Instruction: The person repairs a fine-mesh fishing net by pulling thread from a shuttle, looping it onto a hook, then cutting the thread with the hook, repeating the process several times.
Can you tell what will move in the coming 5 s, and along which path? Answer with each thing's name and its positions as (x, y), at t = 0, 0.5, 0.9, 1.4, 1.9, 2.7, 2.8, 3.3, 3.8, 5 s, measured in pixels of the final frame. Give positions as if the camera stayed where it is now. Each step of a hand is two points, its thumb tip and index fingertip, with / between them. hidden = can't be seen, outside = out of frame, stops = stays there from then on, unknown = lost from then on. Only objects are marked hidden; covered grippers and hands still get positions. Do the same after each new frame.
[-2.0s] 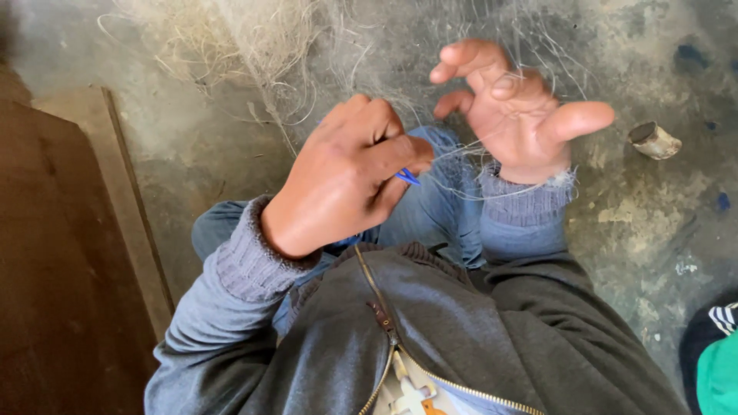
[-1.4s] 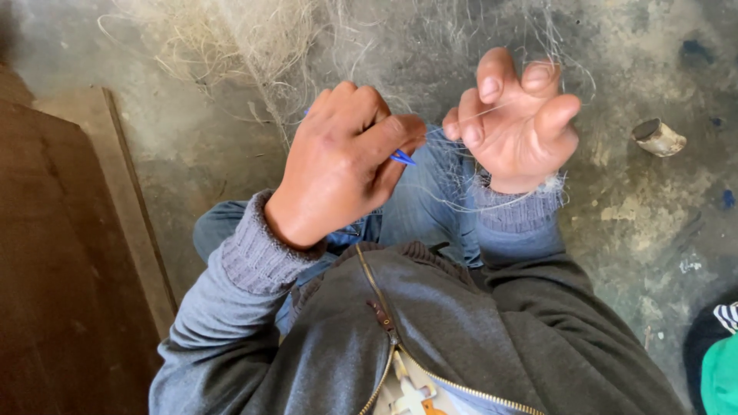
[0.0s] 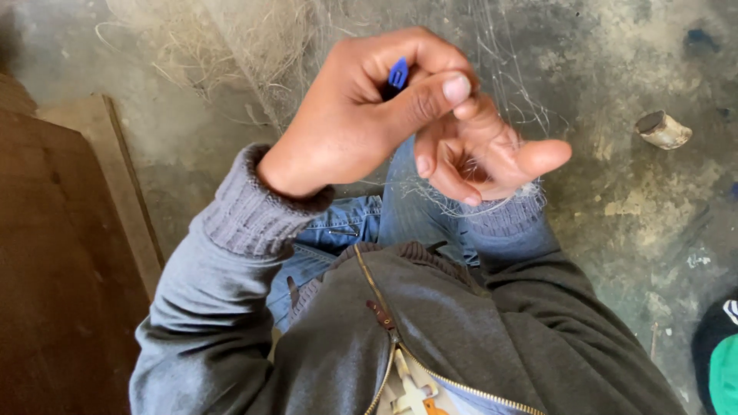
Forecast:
blue plastic netting shuttle: (397, 76) (363, 83) (259, 138) (281, 205) (362, 295) (438, 356) stops
metal nail clipper: hidden hidden hidden hidden hidden hidden hidden (310, 204) (381, 158) (387, 145)
fine-mesh fishing net: (490, 75) (479, 69) (472, 62) (462, 70) (459, 71) (444, 72) (446, 71) (438, 72) (447, 75) (460, 74)
left hand: (463, 85)/(459, 103) (423, 87)/(413, 104) (320, 117)/(324, 103) (293, 210)/(302, 178) (443, 388)/(452, 368) (358, 238)/(361, 233) (358, 232)/(358, 228) (320, 207)/(327, 208) (432, 165)/(433, 165) (441, 143)/(439, 148)
right hand: (563, 147)/(460, 108) (566, 119)/(471, 128) (586, 108)/(510, 98) (572, 107)/(502, 89) (592, 141)/(530, 155) (596, 107)/(536, 133) (597, 105)/(538, 134) (567, 107)/(513, 133) (566, 105)/(507, 137) (604, 124)/(511, 128)

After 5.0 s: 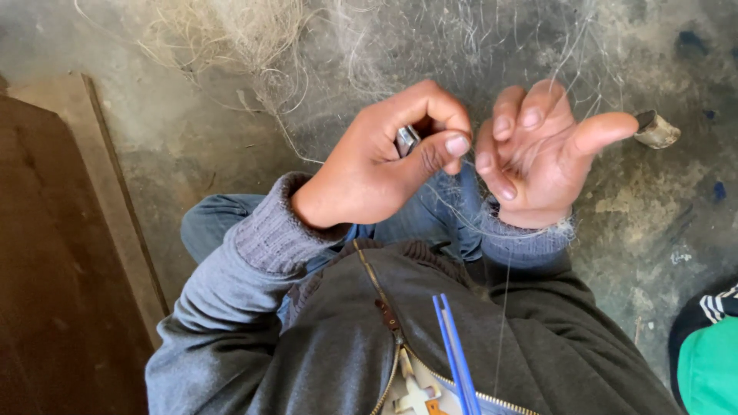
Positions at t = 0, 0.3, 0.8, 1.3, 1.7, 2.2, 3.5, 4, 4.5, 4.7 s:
metal nail clipper: (407, 141) (420, 141) (424, 148) (429, 165) (432, 99) (432, 87) (416, 82) (411, 86) stops
fine-mesh fishing net: (484, 69) (492, 68) (493, 63) (491, 61) (540, 66) (532, 59) (528, 59) (522, 60) stops
left hand: (465, 140)/(461, 145) (478, 142)/(476, 149) (486, 148)/(483, 159) (485, 157)/(480, 161) (499, 85)/(511, 59) (511, 87)/(502, 101) (496, 85)/(486, 97) (491, 90)/(480, 99) stops
right hand: (626, 126)/(530, 127) (649, 145)/(540, 132) (633, 144)/(519, 143) (636, 147)/(512, 149) (633, 156)/(513, 155) (649, 148)/(518, 153) (624, 131)/(506, 150) (623, 132)/(503, 144) (629, 135)/(511, 144) (627, 135)/(516, 139)

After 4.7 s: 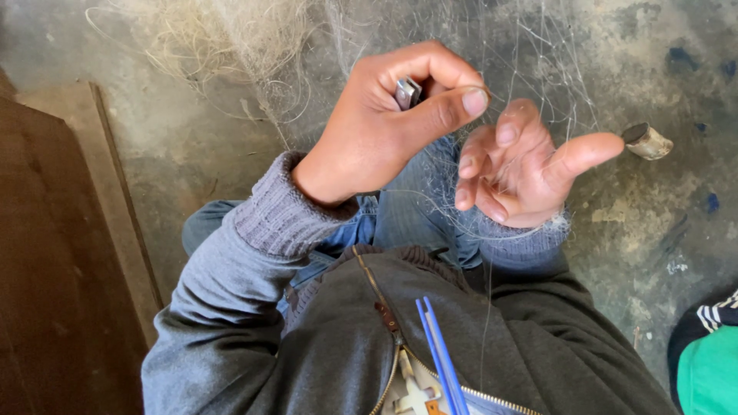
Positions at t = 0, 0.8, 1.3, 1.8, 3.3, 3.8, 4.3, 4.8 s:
metal nail clipper: (407, 93) (413, 87) (404, 111) (403, 123) (395, 116) (399, 115) (400, 116) (407, 160)
fine-mesh fishing net: (507, 69) (516, 81) (504, 80) (505, 82) (495, 76) (498, 77) (498, 77) (492, 83)
left hand: (481, 97)/(472, 106) (490, 86)/(483, 98) (476, 105)/(468, 117) (472, 118)/(462, 126) (460, 108)/(448, 119) (463, 107)/(452, 118) (464, 105)/(451, 121) (402, 169)/(427, 127)
right hand: (612, 142)/(507, 145) (607, 171)/(515, 145) (616, 166)/(515, 135) (617, 166)/(524, 136) (607, 154)/(519, 112) (604, 161)/(511, 130) (597, 174)/(506, 141) (592, 184)/(508, 140)

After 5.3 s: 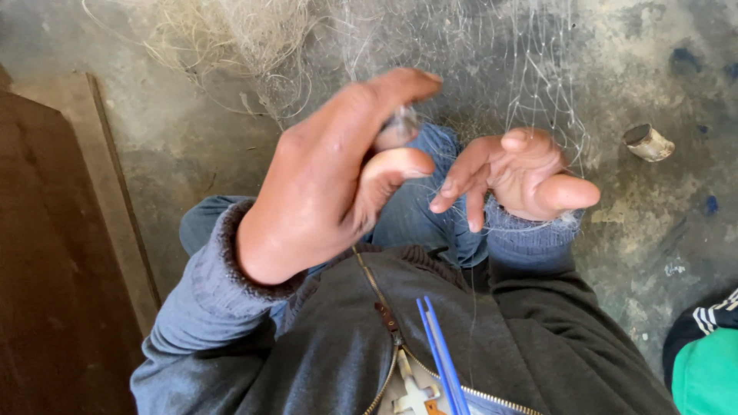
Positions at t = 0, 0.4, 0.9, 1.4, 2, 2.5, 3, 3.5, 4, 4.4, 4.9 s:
metal nail clipper: (399, 127) (459, 188) (460, 184) (461, 180) (454, 190) (456, 191) (454, 190) (466, 190) (445, 95) (419, 119) (418, 138)
fine-mesh fishing net: (490, 81) (480, 80) (478, 80) (477, 81) (479, 81) (480, 81) (476, 81) (476, 76) (522, 70) (493, 77) (485, 77)
left hand: (424, 164)/(426, 88) (451, 205)/(469, 220) (461, 210)/(460, 214) (463, 205)/(458, 220) (460, 203)/(460, 224) (463, 203)/(457, 219) (462, 203)/(455, 219) (473, 208)/(467, 219) (504, 135)/(512, 95) (473, 135)/(474, 144) (461, 140)/(444, 140)
right hand: (591, 195)/(510, 140) (583, 208)/(510, 149) (574, 216)/(499, 155) (567, 221)/(495, 154) (562, 221)/(495, 151) (549, 221)/(492, 146) (543, 224)/(492, 143) (542, 227)/(517, 127) (552, 217)/(492, 175) (583, 198)/(502, 153) (568, 215)/(492, 155)

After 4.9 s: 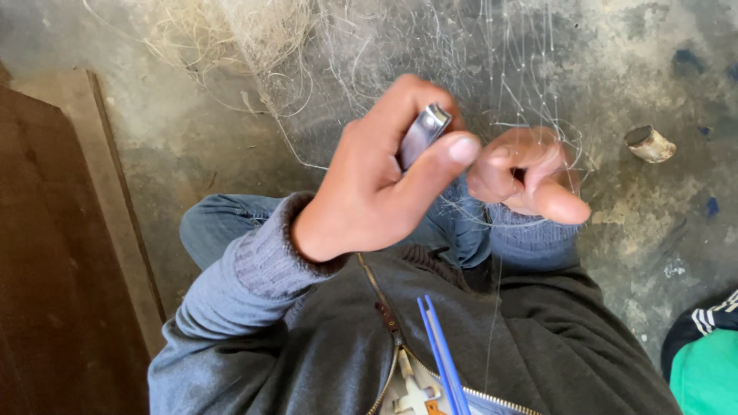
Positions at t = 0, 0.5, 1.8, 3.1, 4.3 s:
metal nail clipper: (422, 136) (460, 192) (447, 205) (444, 205) (298, 246)
fine-mesh fishing net: (490, 75) (469, 75) (468, 74) (464, 75) (478, 70)
left hand: (465, 138)/(448, 138) (453, 209)/(476, 198) (452, 196)/(471, 201) (452, 196)/(468, 199) (303, 255)/(301, 242)
right hand: (572, 215)/(496, 154) (561, 220)/(496, 157) (548, 219)/(489, 157) (535, 222)/(482, 153) (577, 187)/(466, 113)

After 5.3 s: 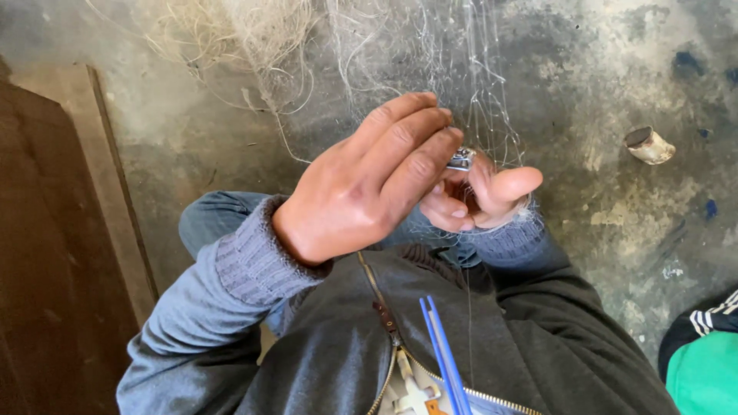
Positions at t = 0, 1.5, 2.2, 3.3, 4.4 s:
blue plastic netting shuttle: (445, 357) (445, 357) (445, 357) (415, 152) (413, 209)
metal nail clipper: (459, 159) (313, 221) (279, 283) hidden hidden
fine-mesh fishing net: (467, 69) (468, 76) (463, 82) (457, 77) (455, 105)
left hand: (440, 162)/(453, 128) (322, 221)/(317, 207) (281, 296)/(270, 291) (412, 168)/(421, 175) (450, 214)/(450, 210)
right hand: (510, 170)/(453, 207) (571, 148)/(468, 175) (580, 152)/(489, 176) (556, 133)/(500, 161) (521, 150)/(506, 172)

